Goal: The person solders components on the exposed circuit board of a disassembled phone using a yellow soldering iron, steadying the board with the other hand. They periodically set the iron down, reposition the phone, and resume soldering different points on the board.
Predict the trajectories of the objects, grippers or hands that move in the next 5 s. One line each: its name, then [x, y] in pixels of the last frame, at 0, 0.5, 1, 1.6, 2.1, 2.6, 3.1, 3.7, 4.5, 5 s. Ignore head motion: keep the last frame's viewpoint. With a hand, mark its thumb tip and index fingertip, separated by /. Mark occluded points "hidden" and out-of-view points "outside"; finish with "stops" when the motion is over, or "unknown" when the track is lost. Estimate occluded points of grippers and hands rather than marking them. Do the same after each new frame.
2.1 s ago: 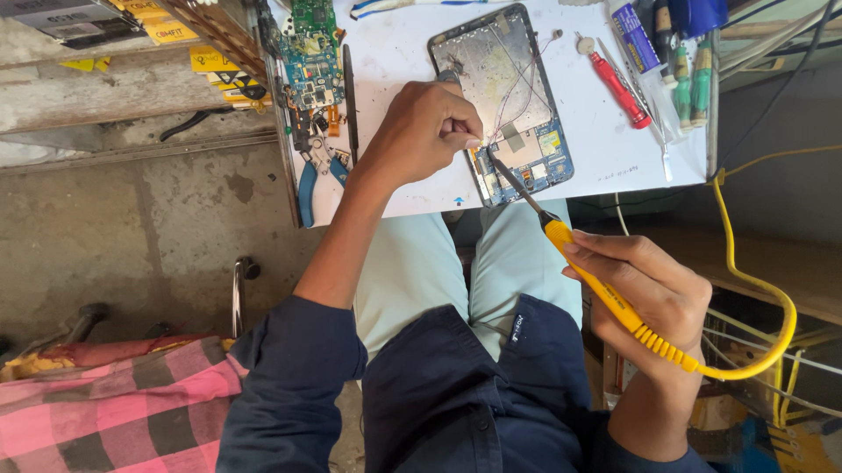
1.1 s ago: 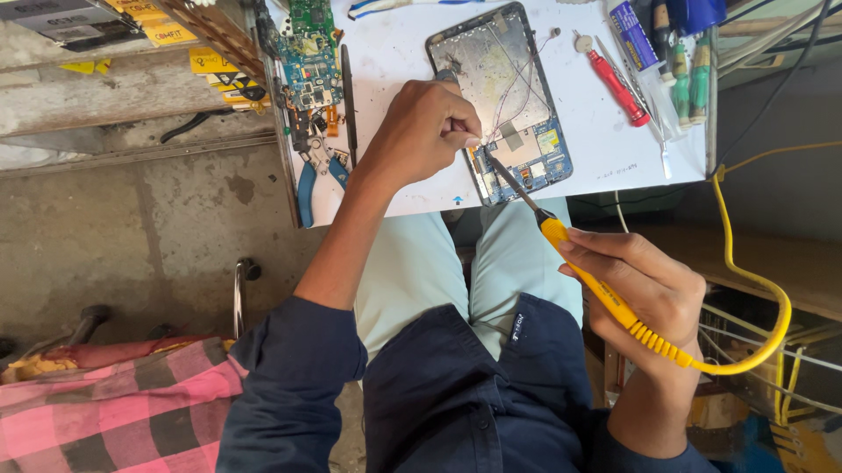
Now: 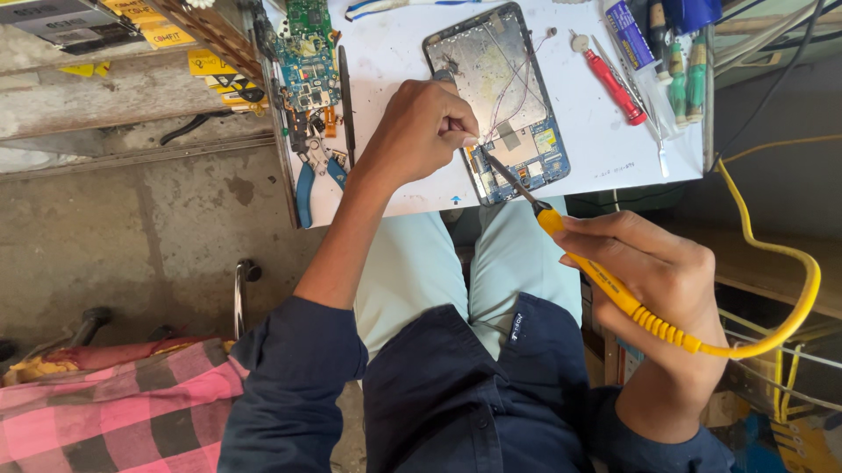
yellow soldering iron: [579, 254] [578, 258] [584, 263] [579, 260] [578, 258] [577, 258] [580, 260] [718, 209] [675, 205] [676, 202]
left hand: [467, 138]/[474, 130] [467, 139]/[471, 130] [467, 138]/[473, 131] [468, 138]/[475, 131] [467, 138]/[474, 130] [468, 139]/[473, 130] [467, 139]/[472, 131] [469, 137]/[469, 131] [455, 88]/[463, 73] [569, 403]/[556, 406]
right hand: [608, 297]/[571, 234] [599, 280]/[570, 240] [585, 262]/[576, 241] [575, 257]/[569, 243] [573, 259]/[565, 237] [573, 258]/[567, 240] [584, 258]/[571, 237] [701, 209]/[731, 199] [680, 213]/[690, 204] [693, 211]/[694, 199]

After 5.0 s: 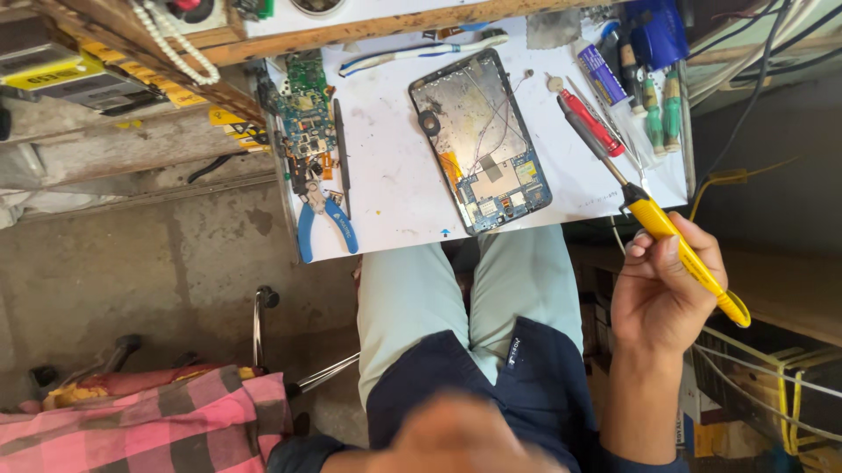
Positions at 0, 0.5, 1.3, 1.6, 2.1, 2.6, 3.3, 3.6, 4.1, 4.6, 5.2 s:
yellow soldering iron: [659, 227] [662, 234] [669, 241] [670, 239] [661, 243] [657, 245] [655, 244] [659, 244] [671, 243] [727, 220] outside
small round black speaker: [429, 124] [429, 124] [429, 124] [428, 116] [432, 121] [447, 138] [439, 131] [435, 118] [441, 115] [441, 117] [439, 122]
left hand: [541, 426]/[529, 429] outside [407, 130]/[414, 100] [433, 126]/[426, 100] [435, 125]/[432, 113] [444, 137]/[443, 127] [437, 129]/[433, 122] [434, 115]/[429, 108] [438, 109]/[426, 87] [426, 111]/[420, 98] [428, 123]/[425, 107]
right hand: [675, 236]/[676, 225] [680, 245]/[683, 227] [683, 253]/[686, 232] [684, 250]/[688, 232] [675, 254]/[680, 235] [675, 256]/[673, 242] [677, 255]/[673, 236] [686, 257]/[677, 241] [685, 257]/[697, 245] [766, 239]/[757, 230] outside

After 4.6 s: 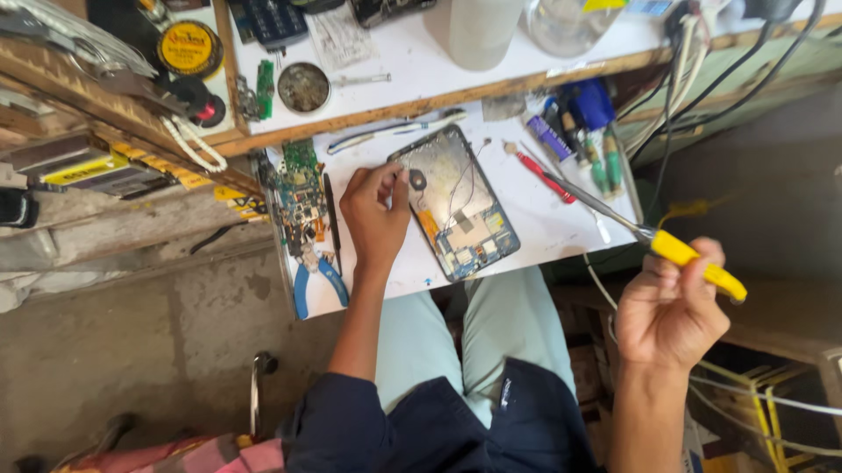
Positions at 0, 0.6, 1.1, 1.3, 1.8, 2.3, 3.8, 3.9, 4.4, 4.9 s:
yellow soldering iron: [674, 248] outside hidden hidden hidden hidden hidden hidden hidden hidden
thin silver screwdriver: [362, 80] [362, 80] [362, 80] [362, 80] [362, 80] [362, 80] [351, 88] [351, 88] [433, 160] [489, 210]
left hand: [405, 174]/[399, 164] [408, 184]/[404, 171] [404, 188]/[402, 176] [403, 189]/[400, 177] [401, 191]/[397, 179] [402, 189]/[399, 178] [410, 183]/[407, 174] [410, 182]/[407, 175] [406, 183]/[404, 172] [420, 191]/[413, 178]
right hand: [709, 263]/[700, 255] outside unknown

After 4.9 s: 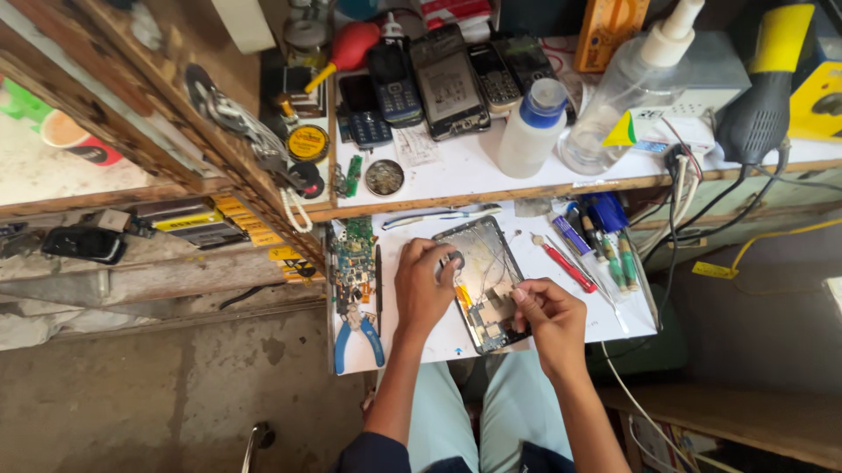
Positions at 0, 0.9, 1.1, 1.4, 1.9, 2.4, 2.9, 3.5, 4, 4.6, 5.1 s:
small round black speaker: [457, 260] [454, 260] [455, 262] [454, 262] [454, 263] [447, 267] [438, 272] [433, 262] [460, 262] [465, 269] [465, 270]
thin silver screwdriver: [517, 286] [535, 280] [531, 279] [520, 286] [516, 290] [511, 289] [511, 289] [509, 289] [502, 290] stops
left hand: [455, 264]/[451, 252] [446, 268]/[452, 245] [447, 271]/[456, 249] [441, 274]/[459, 250] [437, 276]/[458, 258] [432, 282]/[452, 263] [430, 283]/[445, 262] [441, 267]/[430, 255] [459, 260]/[457, 253] [463, 266]/[461, 260] [461, 268]/[461, 262]
right hand: [519, 293]/[517, 290] [536, 294]/[535, 289] [530, 294]/[530, 290] [519, 297]/[519, 293] [516, 298]/[513, 295] [511, 297]/[509, 293] [511, 297]/[510, 292] [510, 297]/[508, 292] stops

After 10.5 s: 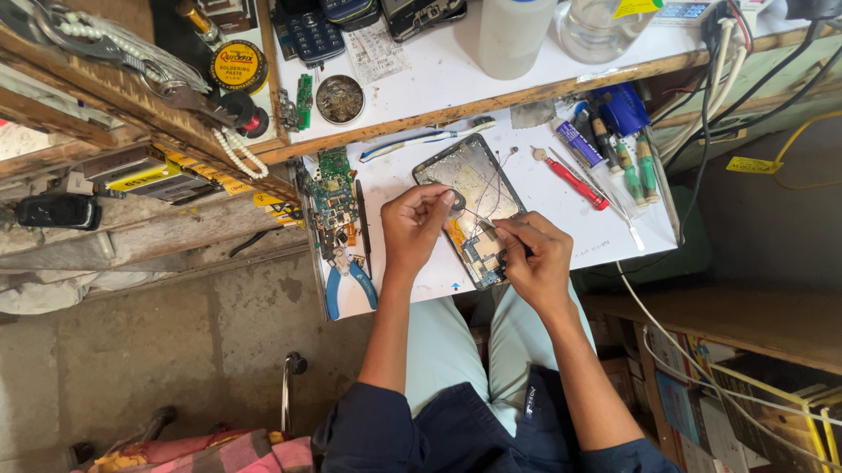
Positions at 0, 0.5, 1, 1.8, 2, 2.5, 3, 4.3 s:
thin silver screwdriver: [488, 222] [486, 221] [487, 221] [486, 224] [485, 224] [484, 225] [486, 221] [464, 136]
right hand: [505, 231]/[497, 219] [505, 232]/[493, 219] [501, 229]/[497, 220] [496, 232]/[492, 223] [496, 232]/[493, 222] [494, 232]/[492, 223] [500, 230]/[497, 222] [475, 148]/[479, 144]

